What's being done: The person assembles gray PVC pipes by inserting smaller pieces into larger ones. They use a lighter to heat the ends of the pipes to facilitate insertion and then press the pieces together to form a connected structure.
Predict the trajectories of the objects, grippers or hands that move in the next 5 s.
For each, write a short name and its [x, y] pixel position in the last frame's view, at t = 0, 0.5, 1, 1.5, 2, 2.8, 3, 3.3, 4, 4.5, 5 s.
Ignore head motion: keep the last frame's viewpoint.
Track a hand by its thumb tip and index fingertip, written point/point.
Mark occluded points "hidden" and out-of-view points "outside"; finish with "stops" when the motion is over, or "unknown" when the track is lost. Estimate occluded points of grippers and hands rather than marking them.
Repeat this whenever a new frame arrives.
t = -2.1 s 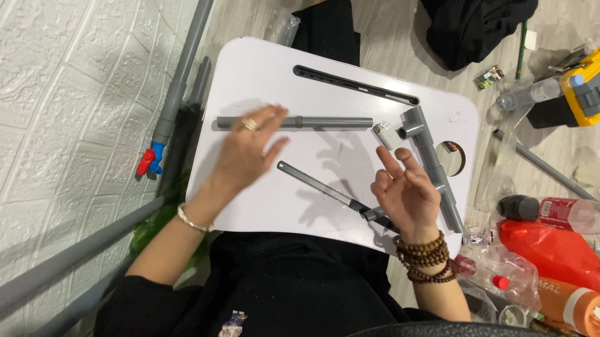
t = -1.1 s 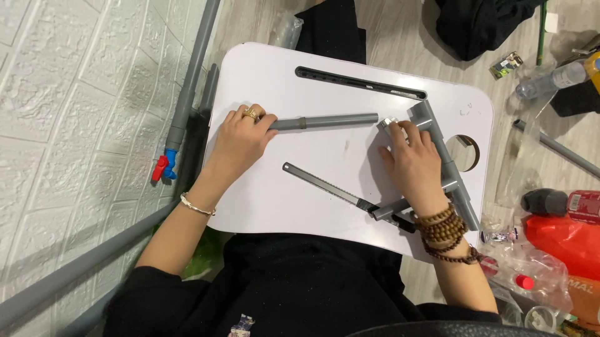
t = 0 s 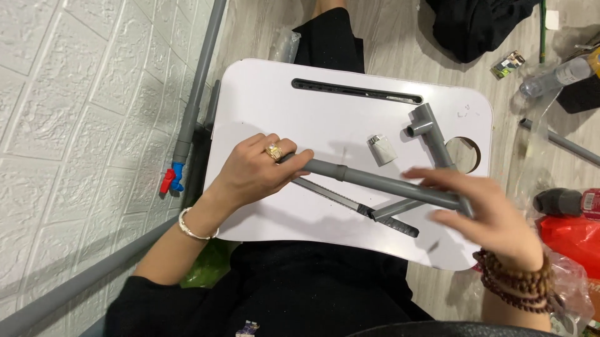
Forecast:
longer gray PVC pipe with flared end: [298, 163] [295, 176] [296, 182] [296, 181] [308, 184] [302, 183] [305, 175] [318, 158] [274, 150] [278, 154] [281, 147]
shorter gray PVC pipe: [405, 189] [391, 213] [387, 213] [387, 211] [398, 216] [391, 213] [395, 208] [402, 198] [349, 221] [345, 223] [345, 202]
left hand: [308, 164]/[305, 153] [318, 186]/[306, 167] [317, 197]/[304, 177] [318, 199]/[304, 180] [323, 192]/[314, 171] [318, 199]/[307, 179] [326, 187]/[311, 168] [320, 175]/[315, 144] [252, 123]/[282, 149] [265, 130]/[295, 158] [276, 131]/[307, 150]
right hand: [434, 213]/[414, 172] [389, 220]/[371, 202] [381, 221]/[369, 196] [381, 219]/[370, 196] [398, 223]/[374, 207] [382, 225]/[367, 197] [391, 217]/[382, 184] [399, 206]/[397, 181] [350, 220]/[331, 214] [353, 220]/[328, 216] [337, 202]/[331, 180]

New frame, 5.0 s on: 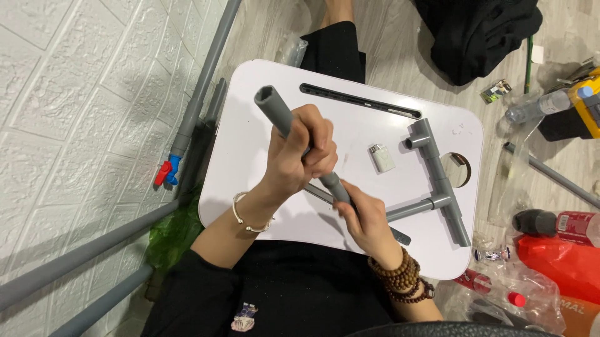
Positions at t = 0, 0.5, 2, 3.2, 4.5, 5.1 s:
longer gray PVC pipe with flared end: [301, 140] [335, 118] [337, 100] [308, 148] [330, 162] [319, 99]
shorter gray PVC pipe: [347, 202] hidden [363, 169] [377, 167] [386, 171] [386, 171]
white lighter: [381, 157] [381, 157] [371, 167] [378, 177] [359, 211] [369, 188]
left hand: [292, 126]/[319, 148] [353, 131]/[365, 123] [323, 80]/[346, 103] [306, 151]/[312, 135] [302, 137]/[324, 137] [309, 87]/[323, 87]
right hand: [338, 202]/[333, 181] [372, 166]/[384, 142] [347, 169]/[352, 149] [376, 175]/[379, 158] [336, 188]/[332, 176] [363, 190]/[360, 164]

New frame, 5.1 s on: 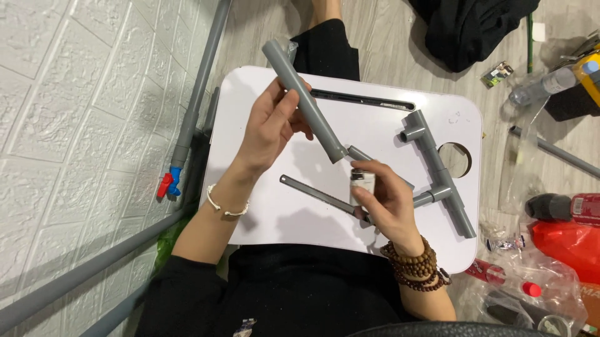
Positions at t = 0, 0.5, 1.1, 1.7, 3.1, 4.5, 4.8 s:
longer gray PVC pipe with flared end: [305, 101] [315, 106] [319, 111] [322, 113] [321, 115] stops
white lighter: [363, 185] [369, 191] [377, 196] [376, 198] [370, 198] stops
left hand: [292, 90]/[308, 88] [305, 100]/[320, 93] [310, 105]/[324, 97] [312, 107]/[327, 99] [310, 107]/[325, 98] [310, 112]/[324, 103] [311, 113]/[324, 102]
right hand: [357, 187]/[353, 161] [366, 188]/[362, 172] [374, 189]/[374, 180] [371, 190]/[376, 182] [385, 192]/[378, 185] stops

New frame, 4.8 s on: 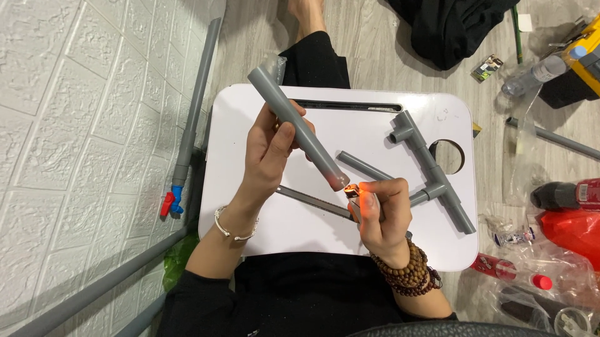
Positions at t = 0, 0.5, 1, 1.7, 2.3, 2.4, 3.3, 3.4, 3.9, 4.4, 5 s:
longer gray PVC pipe with flared end: [298, 128] [300, 130] [305, 133] [304, 132] [303, 134] [303, 134] [277, 122] [275, 120] [274, 118] [277, 125] [276, 131]
shorter gray PVC pipe: [370, 171] [370, 171] [370, 171] [370, 171] [370, 171] [370, 171] [370, 171] [370, 171] [372, 165] [362, 188] [361, 188]
white lighter: [356, 203] [353, 203] [351, 204] [352, 204] [354, 205] [354, 205] [330, 183] [330, 184] [325, 191] stops
left hand: [287, 124]/[301, 113] [291, 128]/[302, 116] [296, 132]/[307, 118] [296, 131]/[307, 118] [295, 132]/[307, 119] [296, 133]/[306, 118] [256, 108]/[279, 108] [254, 108]/[277, 107] [255, 108]/[273, 106] [264, 118]/[275, 114] [266, 128]/[275, 123]
right hand: [372, 194]/[363, 188] [367, 193]/[360, 188] [365, 190]/[357, 184] [368, 191]/[359, 185] [372, 192]/[364, 185] [373, 193]/[363, 186] [336, 186]/[335, 176] [336, 188]/[338, 175] [369, 171]/[371, 156] [358, 188]/[358, 166] [362, 187]/[359, 168]

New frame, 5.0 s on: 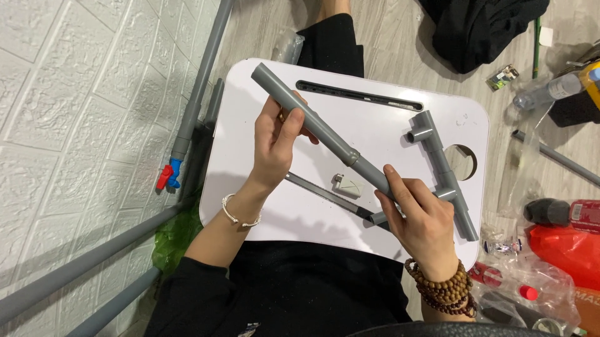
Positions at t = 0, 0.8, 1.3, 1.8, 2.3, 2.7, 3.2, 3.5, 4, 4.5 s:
longer gray PVC pipe with flared end: [307, 115] [311, 121] [307, 126] [297, 118] [289, 129] [290, 127] [316, 142] [309, 169] stops
shorter gray PVC pipe: [388, 187] [392, 197] [395, 194] [378, 191] [369, 197] [369, 196] [400, 196] [401, 207] stops
left hand: [298, 111]/[307, 107] [309, 117]/[312, 112] [307, 125]/[309, 114] [296, 106]/[304, 108] [299, 100]/[290, 136] [303, 103]/[298, 137] [330, 172]/[332, 128] [329, 176]/[307, 161] [335, 187]/[307, 169] [339, 185]/[312, 166]
right hand: [383, 186]/[384, 166] [394, 201]/[392, 175] [391, 192]/[398, 173] [372, 190]/[378, 170] [357, 197]/[360, 175] [357, 198]/[362, 175] [387, 204]/[387, 178] [392, 220]/[386, 192] [392, 216]/[390, 186] [389, 220]/[379, 192]

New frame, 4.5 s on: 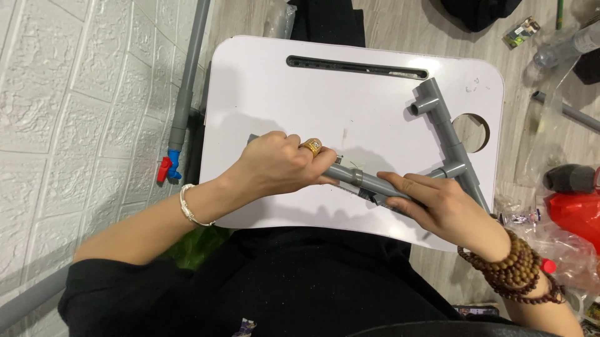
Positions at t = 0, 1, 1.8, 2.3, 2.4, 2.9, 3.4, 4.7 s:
longer gray PVC pipe with flared end: [306, 159] [313, 156] [312, 156] [336, 98] [361, 65] [351, 31] [359, 39] [510, 111]
shorter gray PVC pipe: [401, 194] [404, 189] [404, 188] [408, 164] [406, 160] [358, 141] [362, 141] [367, 141]
left hand: [337, 172]/[308, 153] [308, 133]/[294, 151] [309, 132]/[294, 151] [326, 125]/[309, 84] [321, 110]/[297, 76] [359, 116]/[371, 101] [362, 124]/[370, 100] [382, 151]/[364, 147]
right hand: [391, 205]/[380, 177] [395, 195]/[389, 167] [393, 194]/[389, 165] [400, 171]/[403, 149] [397, 162]/[397, 144] [362, 139]/[345, 130] [356, 142]/[353, 125] outside/[540, 106]

